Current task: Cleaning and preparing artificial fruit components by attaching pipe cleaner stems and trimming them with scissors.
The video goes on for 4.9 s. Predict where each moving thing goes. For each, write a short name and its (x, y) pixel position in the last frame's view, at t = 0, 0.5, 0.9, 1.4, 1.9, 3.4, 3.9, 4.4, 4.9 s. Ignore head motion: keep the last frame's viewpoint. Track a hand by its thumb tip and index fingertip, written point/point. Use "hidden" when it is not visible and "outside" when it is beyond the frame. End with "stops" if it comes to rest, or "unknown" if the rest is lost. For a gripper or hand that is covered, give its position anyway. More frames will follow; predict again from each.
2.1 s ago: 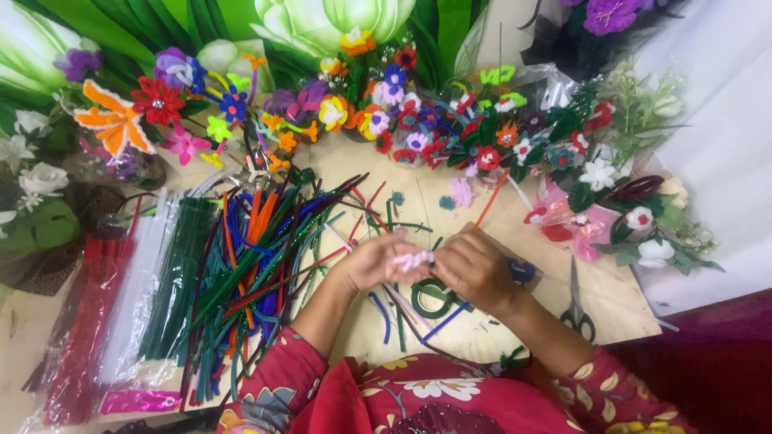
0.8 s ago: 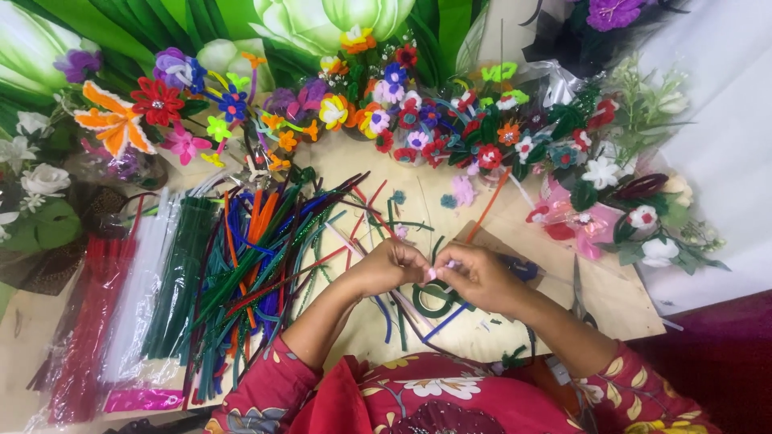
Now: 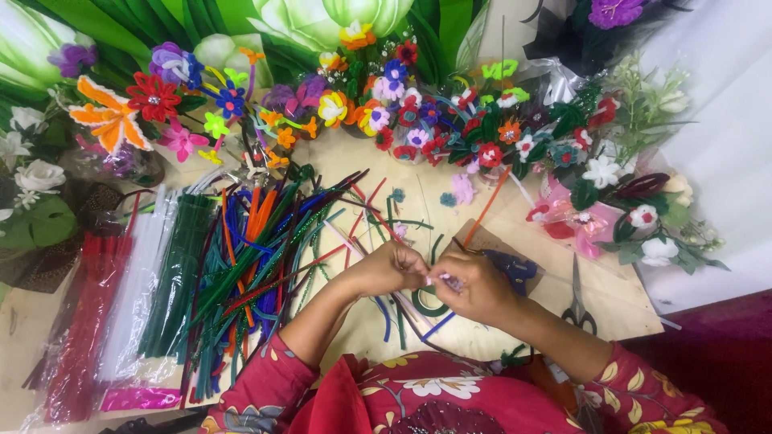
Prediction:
light pink pipe cleaner flower on thin wire: (434, 278) (433, 273) (430, 266) (422, 274) (413, 281) (439, 250) (435, 249) (438, 247) (437, 241)
left hand: (428, 283)/(431, 283) (424, 274)/(428, 273) (425, 265)/(432, 261) (435, 270)/(426, 275) (420, 270)/(424, 269) (432, 261)/(437, 257) (428, 260)/(432, 255) (431, 261)/(437, 258) (431, 255)/(433, 251)
right hand: (435, 280)/(432, 280) (432, 280)/(428, 270) (436, 267)/(432, 263) (436, 270)/(436, 271) (430, 268)/(429, 270) (436, 250)/(435, 256) (434, 253)/(432, 254) (432, 251)/(433, 254) (432, 245)/(427, 247)

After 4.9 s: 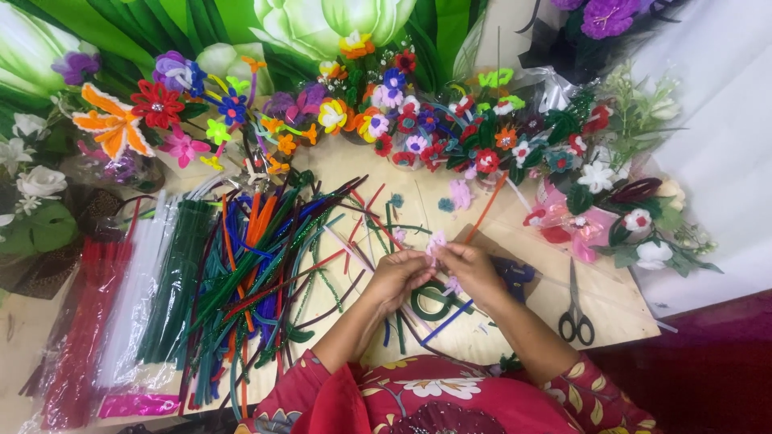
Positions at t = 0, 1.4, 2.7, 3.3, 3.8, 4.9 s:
left hand: (430, 260)/(432, 256) (433, 252)/(433, 246) (446, 256)/(444, 243) (441, 250)/(440, 253) (439, 252)/(441, 255) (435, 244)/(440, 240)
right hand: (431, 250)/(426, 252) (442, 255)/(437, 253) (447, 254)/(441, 255) (445, 253)/(441, 251) (451, 248)/(444, 251) (448, 245)/(447, 243)

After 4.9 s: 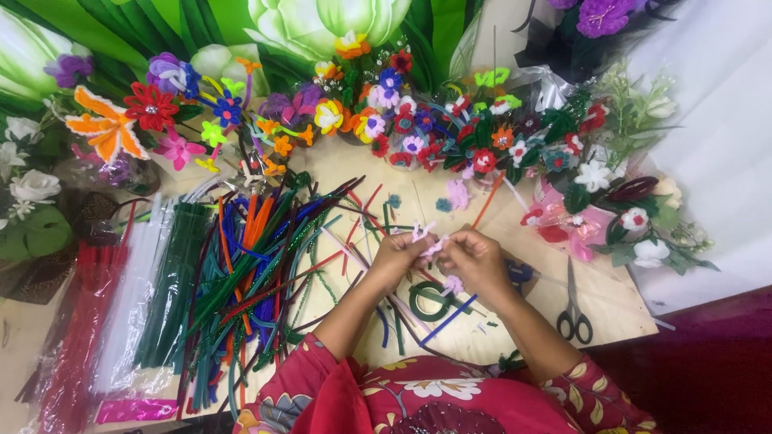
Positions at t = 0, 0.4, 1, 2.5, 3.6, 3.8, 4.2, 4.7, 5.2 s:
light pink pipe cleaner flower on thin wire: (428, 241) (427, 238) (429, 243) (435, 250) (433, 241) (431, 247) (429, 236) (421, 216) (431, 217)
left hand: (431, 243)/(436, 239) (432, 251)/(435, 241) (429, 258)/(434, 247) (433, 245)/(438, 242) (429, 242)/(439, 252) (434, 250)/(439, 263) (424, 244)/(432, 246) (428, 226)/(433, 228) (429, 224)/(437, 222)
right hand: (443, 244)/(442, 242) (446, 236)/(443, 236) (446, 228)/(442, 214) (431, 227)/(428, 227) (446, 230)/(443, 218) (444, 239)/(436, 222) (442, 233)/(438, 227) (434, 234)/(431, 227) (445, 226)/(436, 222)

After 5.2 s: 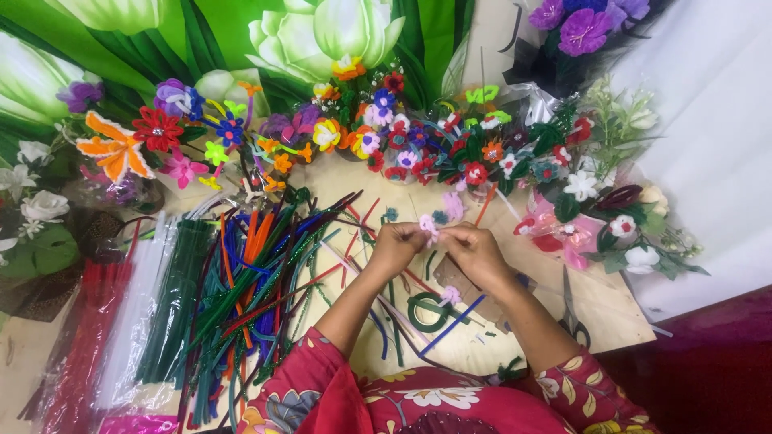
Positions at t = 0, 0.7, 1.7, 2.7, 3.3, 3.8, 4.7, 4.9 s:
light pink pipe cleaner flower on thin wire: (428, 227) (429, 226) (428, 224) (431, 232) (434, 241) (411, 223) (415, 265) (422, 269)
left hand: (427, 234)/(435, 232) (428, 233)/(431, 230) (430, 239)/(432, 235) (429, 247)/(429, 248) (431, 259)/(434, 262) (425, 236)/(430, 237) (423, 249)/(434, 251) (434, 262)/(438, 256)
right hand: (441, 236)/(433, 232) (438, 235)/(435, 233) (432, 240)/(430, 237) (440, 229)/(433, 220) (439, 256)/(419, 226) (415, 252)/(419, 232) (434, 259)/(430, 261) (437, 259)/(433, 259)

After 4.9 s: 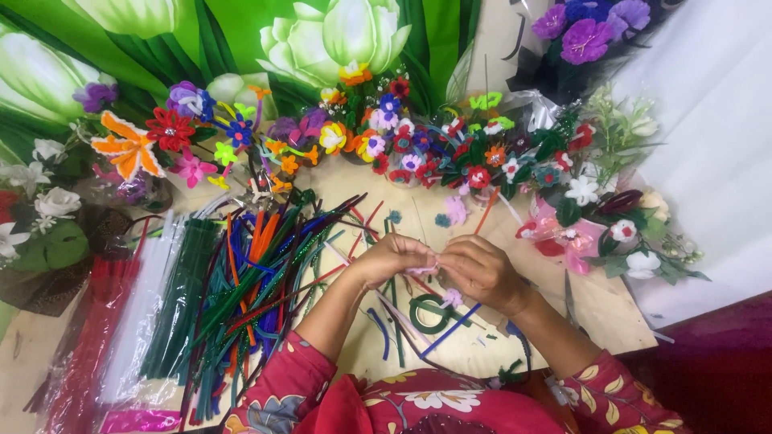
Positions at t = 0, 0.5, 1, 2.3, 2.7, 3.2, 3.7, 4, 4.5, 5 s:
light pink pipe cleaner flower on thin wire: (423, 270) (437, 248) (437, 244) (426, 258) (422, 254) (423, 258) (418, 254) (423, 257) (422, 233) (426, 239)
left hand: (435, 263)/(440, 258) (438, 248)/(440, 244) (438, 243)/(440, 240) (435, 263)/(438, 254) (431, 261)/(438, 257) (423, 267)/(431, 265) (425, 260)/(431, 258) (424, 262)/(432, 259) (432, 246)/(434, 240) (428, 250)/(433, 250)
right hand: (439, 260)/(435, 260) (445, 250)/(446, 248) (445, 249)/(445, 247) (437, 257)/(433, 259) (436, 256)/(434, 256) (439, 260)/(437, 261) (430, 257)/(429, 254) (434, 262)/(433, 264) (435, 246)/(432, 247) (429, 242)/(428, 241)

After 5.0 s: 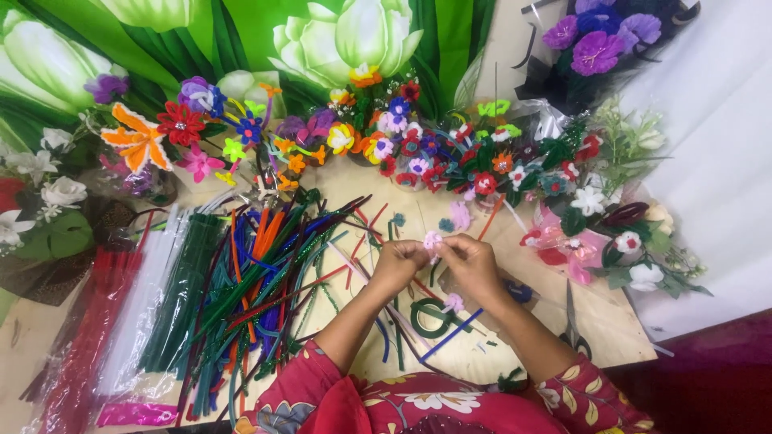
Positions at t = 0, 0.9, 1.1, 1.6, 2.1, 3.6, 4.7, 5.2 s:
light pink pipe cleaner flower on thin wire: (432, 242) (446, 246) (446, 245) (437, 234) (429, 233) (420, 251) (419, 246) (395, 244)
left hand: (433, 253)/(438, 253) (444, 252)/(449, 253) (441, 252)/(446, 252) (434, 244)/(436, 240) (421, 237)/(427, 230) (422, 232)/(423, 240) (428, 256)/(429, 259) (398, 259)/(404, 252)
right hand: (434, 245)/(433, 244) (450, 234)/(433, 234) (457, 224)/(432, 226) (443, 224)/(429, 223) (434, 251)/(433, 240) (423, 260)/(422, 256) (424, 264)/(425, 258) (457, 220)/(459, 206)

